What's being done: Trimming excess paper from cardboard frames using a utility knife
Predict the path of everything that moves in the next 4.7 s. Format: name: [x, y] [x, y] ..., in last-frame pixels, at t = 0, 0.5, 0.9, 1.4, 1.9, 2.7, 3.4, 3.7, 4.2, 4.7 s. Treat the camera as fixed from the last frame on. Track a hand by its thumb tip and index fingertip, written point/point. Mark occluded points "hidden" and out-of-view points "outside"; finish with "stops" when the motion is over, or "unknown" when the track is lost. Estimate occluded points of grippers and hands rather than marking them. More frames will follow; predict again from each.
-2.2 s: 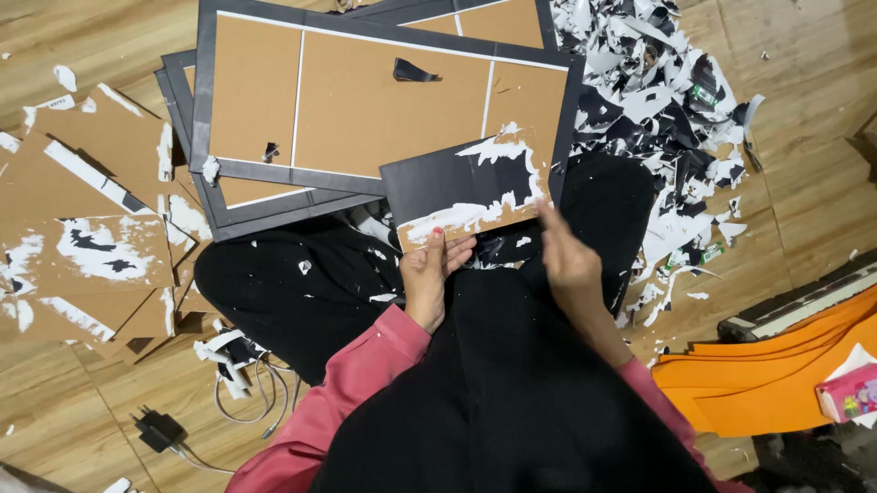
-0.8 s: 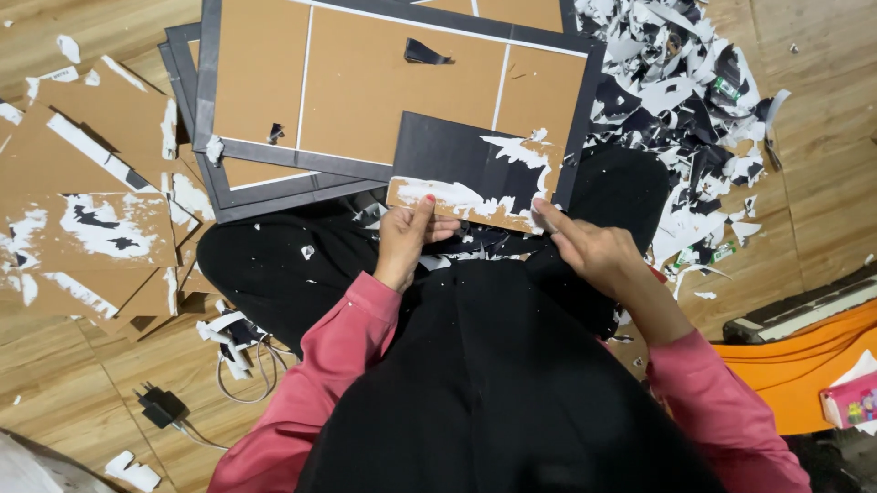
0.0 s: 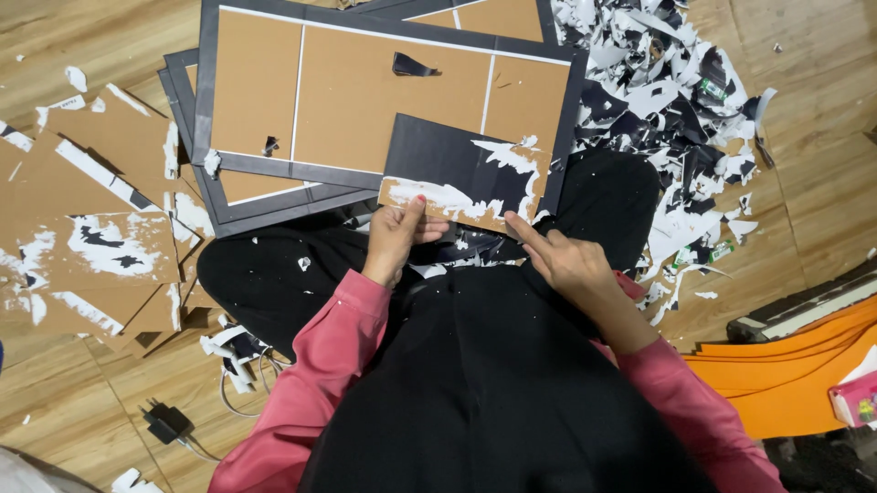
utility knife with red handle: [518, 233] [521, 235] [524, 228] [518, 239] [519, 238] [519, 237] [520, 241] [519, 243] [550, 227] [519, 243]
right hand: [528, 248]/[508, 216] [529, 249]/[512, 213] [532, 238]/[515, 207] [528, 246]/[505, 218] [526, 249]/[509, 215] [528, 248]/[513, 217] [526, 256]/[514, 217] [524, 250]/[506, 223] [557, 247]/[553, 203] [520, 249]/[504, 222]

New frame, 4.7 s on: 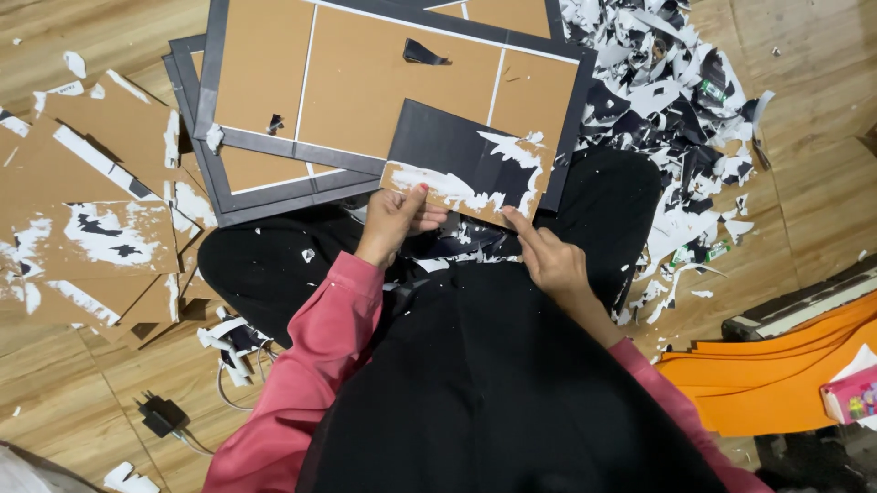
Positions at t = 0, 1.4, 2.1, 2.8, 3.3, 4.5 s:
small cardboard piece with torn black paper: [469, 164] [471, 170] [475, 169] [482, 156] [482, 145] [482, 141]
utility knife with red handle: [522, 236] [556, 234] [533, 228] [520, 234] [515, 228] [512, 228]
left hand: [426, 184]/[438, 209] [395, 136]/[391, 168] [519, 110]/[534, 60] [472, 117]/[465, 66] [486, 102]/[495, 55] [486, 104]/[495, 57]
right hand: [522, 241]/[507, 214] [552, 242]/[552, 205] [541, 240]/[525, 203] [530, 245]/[510, 215] [522, 243]/[511, 202] [524, 242]/[504, 210]

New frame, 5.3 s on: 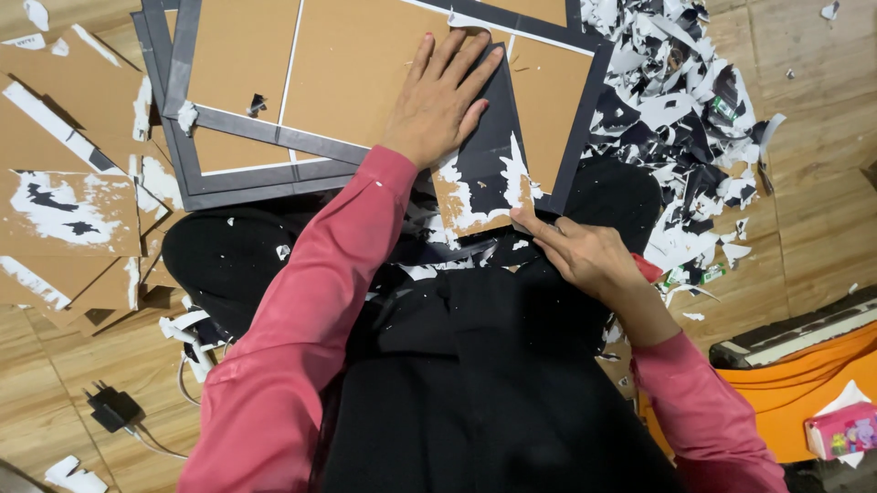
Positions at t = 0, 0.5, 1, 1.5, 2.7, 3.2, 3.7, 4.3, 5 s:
small cardboard piece with torn black paper: [481, 141] [484, 139] [484, 138] [483, 138] [511, 135] [505, 146] [496, 153] [491, 157] [488, 161]
utility knife with red handle: [529, 231] [549, 217] [532, 226] [516, 234] [572, 209] [555, 226] [540, 241] [594, 173] [539, 219]
left hand: [485, 100]/[501, 49] [490, 108]/[506, 59] [492, 110]/[510, 60] [492, 114]/[514, 64] [527, 96]/[514, 43] [533, 121]/[547, 79] [527, 121]/[525, 45] [524, 125]/[535, 65] [522, 134]/[546, 79]
right hand: [541, 242]/[519, 212] [557, 239]/[552, 190] [583, 210]/[572, 173] [522, 251]/[512, 213] [577, 222]/[566, 171] [640, 155]/[640, 114] [542, 260]/[538, 206] [603, 185]/[597, 136] [564, 206]/[562, 181]

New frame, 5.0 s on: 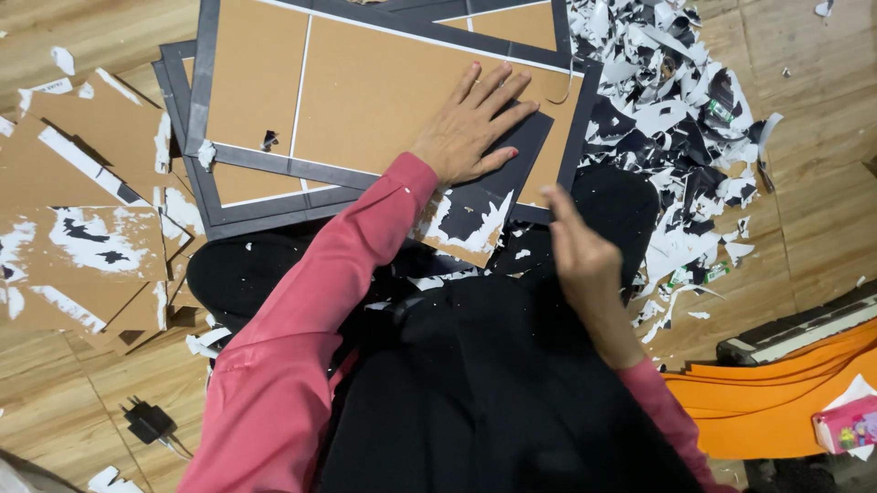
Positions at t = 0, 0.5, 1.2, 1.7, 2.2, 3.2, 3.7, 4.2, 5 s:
utility knife with red handle: [536, 233] [508, 258] [547, 248] [493, 249] [500, 242] [515, 226] [493, 239] [504, 248] [517, 236]
left hand: [517, 152]/[537, 100] [515, 148]/[537, 104] [511, 163]/[540, 124] [508, 162]/[532, 118] stops
right hand: [558, 221]/[555, 198] [511, 274]/[507, 231] [562, 267]/[552, 231] [503, 257]/[482, 230] [622, 170]/[638, 133] [524, 243]/[513, 201] [506, 242]/[480, 222] [508, 265]/[508, 206] [511, 248]/[526, 194]

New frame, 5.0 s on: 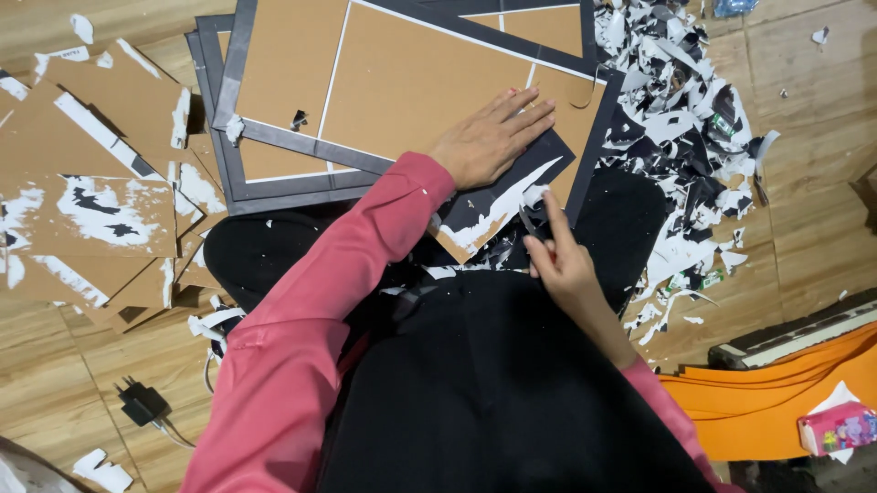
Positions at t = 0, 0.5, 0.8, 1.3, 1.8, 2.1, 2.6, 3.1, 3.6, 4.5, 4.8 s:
utility knife with red handle: [534, 230] [519, 241] [511, 247] [513, 240] [523, 234] [512, 236] [512, 238] [513, 238] [509, 242] [512, 243] [549, 219]
left hand: [522, 147]/[556, 117] [516, 153]/[551, 123] [524, 148]/[543, 107] stops
right hand: [529, 241]/[545, 190] [631, 235]/[635, 238] [520, 261]/[508, 225] [520, 254]/[507, 221] [529, 248]/[520, 213] [517, 244]/[503, 216] [519, 251]/[504, 219] [519, 244]/[505, 213] [521, 257]/[503, 226] [517, 252]/[499, 224] [545, 236]/[548, 195]

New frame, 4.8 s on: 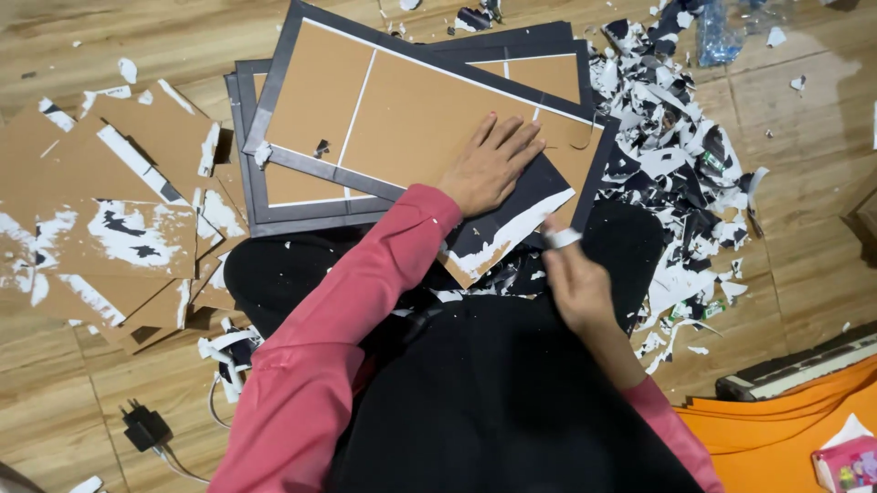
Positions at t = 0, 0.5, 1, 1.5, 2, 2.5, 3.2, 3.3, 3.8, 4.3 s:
utility knife with red handle: [552, 242] [543, 246] [521, 258] [519, 259] [514, 275] [504, 274] [511, 269] [500, 280] [495, 280] [497, 271]
right hand: [549, 259]/[551, 220] [559, 260]/[556, 227] [525, 270]/[520, 237] [524, 273]/[515, 239] [520, 294]/[516, 250] [515, 280]/[492, 252] [521, 272]/[500, 245] [506, 285]/[486, 260] [502, 298]/[497, 262] [506, 281]/[490, 252]

